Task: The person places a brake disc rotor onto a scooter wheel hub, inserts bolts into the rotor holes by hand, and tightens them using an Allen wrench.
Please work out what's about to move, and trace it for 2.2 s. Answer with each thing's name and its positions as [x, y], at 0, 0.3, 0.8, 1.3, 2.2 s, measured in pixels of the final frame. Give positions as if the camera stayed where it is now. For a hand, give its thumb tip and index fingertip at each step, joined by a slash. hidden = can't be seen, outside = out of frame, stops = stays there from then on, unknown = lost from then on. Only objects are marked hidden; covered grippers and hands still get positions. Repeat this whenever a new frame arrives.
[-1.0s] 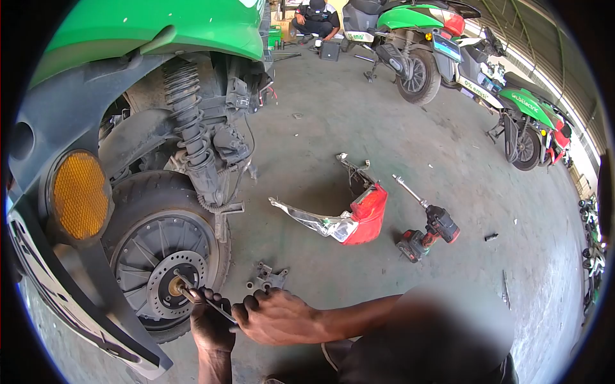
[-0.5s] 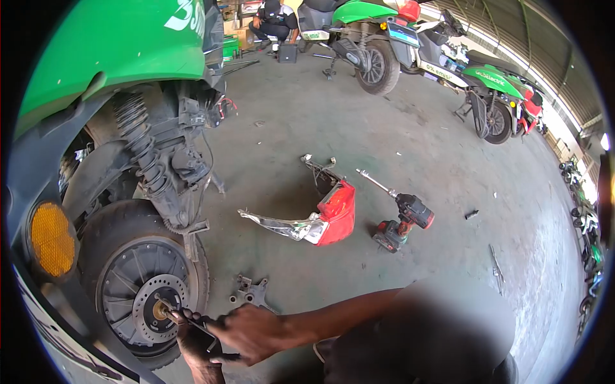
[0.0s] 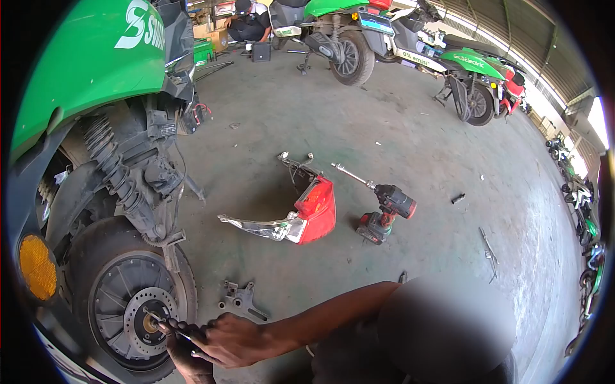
metal Allen wrench: [178, 332] [176, 330] [178, 331] [202, 304] [188, 286]
left hand: [160, 323]/[173, 323] [159, 325]/[171, 324] [164, 327]/[170, 322] [190, 335]/[205, 329] [163, 370]/[171, 369]
right hand: [205, 354]/[192, 328] [207, 354]/[210, 350] [205, 347]/[193, 331] [203, 338]/[194, 334] [181, 325]/[178, 321]

